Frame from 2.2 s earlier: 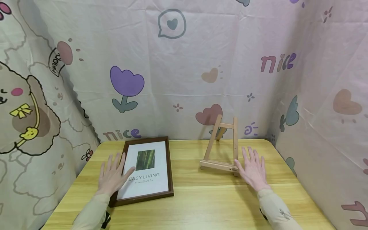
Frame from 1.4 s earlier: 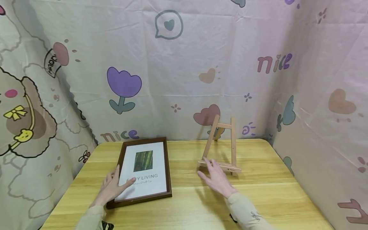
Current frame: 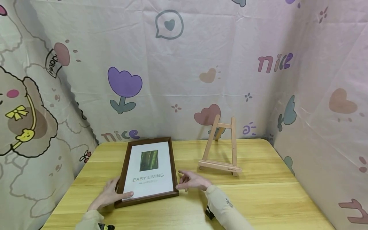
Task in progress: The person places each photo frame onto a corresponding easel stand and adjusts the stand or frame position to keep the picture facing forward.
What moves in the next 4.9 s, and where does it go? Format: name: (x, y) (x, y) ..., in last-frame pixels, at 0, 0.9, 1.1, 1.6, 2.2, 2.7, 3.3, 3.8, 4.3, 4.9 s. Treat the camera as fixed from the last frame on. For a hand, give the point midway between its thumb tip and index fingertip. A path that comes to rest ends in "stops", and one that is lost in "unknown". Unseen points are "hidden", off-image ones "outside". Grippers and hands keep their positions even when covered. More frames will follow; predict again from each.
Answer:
brown wooden photo frame: (148, 169) (153, 169) (152, 168) (152, 163) (152, 161) (152, 159) (156, 155) (159, 151) (163, 147) (172, 145)
left hand: (120, 186) (122, 191) (122, 191) (121, 188) (122, 187) (123, 186) (126, 183) (130, 179) (135, 176) (145, 172)
right hand: (173, 181) (175, 184) (175, 184) (175, 181) (175, 179) (176, 178) (180, 175) (183, 173) (188, 171) (197, 169)

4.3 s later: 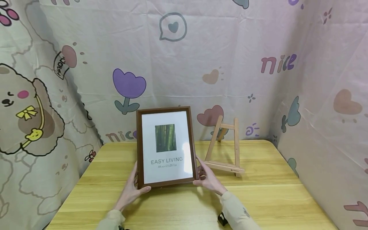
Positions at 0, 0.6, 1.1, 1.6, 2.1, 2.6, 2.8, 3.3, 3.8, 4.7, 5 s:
brown wooden photo frame: (166, 148) (175, 145) (182, 143) (189, 140) (197, 137) (204, 134) (207, 133) (215, 131) (221, 130) (225, 131) (226, 131)
left hand: (139, 175) (148, 172) (155, 169) (162, 165) (169, 161) (176, 158) (180, 156) (187, 152) (192, 150) (197, 150) (197, 150)
right hand: (191, 171) (200, 169) (207, 169) (215, 167) (222, 166) (229, 165) (232, 164) (239, 162) (242, 161) (247, 162) (247, 161)

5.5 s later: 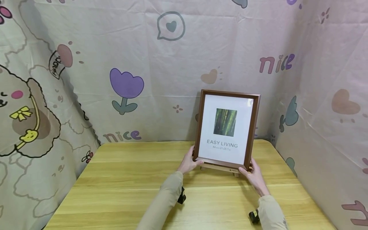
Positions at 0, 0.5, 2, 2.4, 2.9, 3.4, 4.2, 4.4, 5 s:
brown wooden photo frame: (224, 131) (225, 131) (221, 131) (218, 131) (215, 131) (211, 131) (204, 131) (202, 131) (196, 131)
light wooden easel stand: (220, 167) (220, 167) (218, 168) (215, 168) (212, 169) (208, 169) (203, 170) (201, 170) (196, 170)
left hand: (196, 154) (196, 154) (194, 154) (191, 155) (187, 156) (183, 156) (176, 158) (174, 158) (169, 160)
right hand: (241, 162) (242, 162) (239, 162) (236, 162) (233, 161) (229, 161) (224, 160) (222, 158) (217, 160)

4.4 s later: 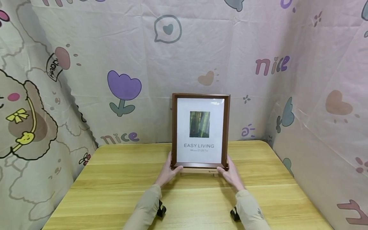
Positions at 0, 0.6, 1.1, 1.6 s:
brown wooden photo frame: (200, 132) (194, 132) (190, 133) (187, 132)
light wooden easel stand: (199, 171) (194, 171) (190, 171) (188, 171)
left hand: (172, 159) (167, 161) (163, 161) (161, 161)
right hand: (219, 159) (214, 160) (211, 160) (208, 159)

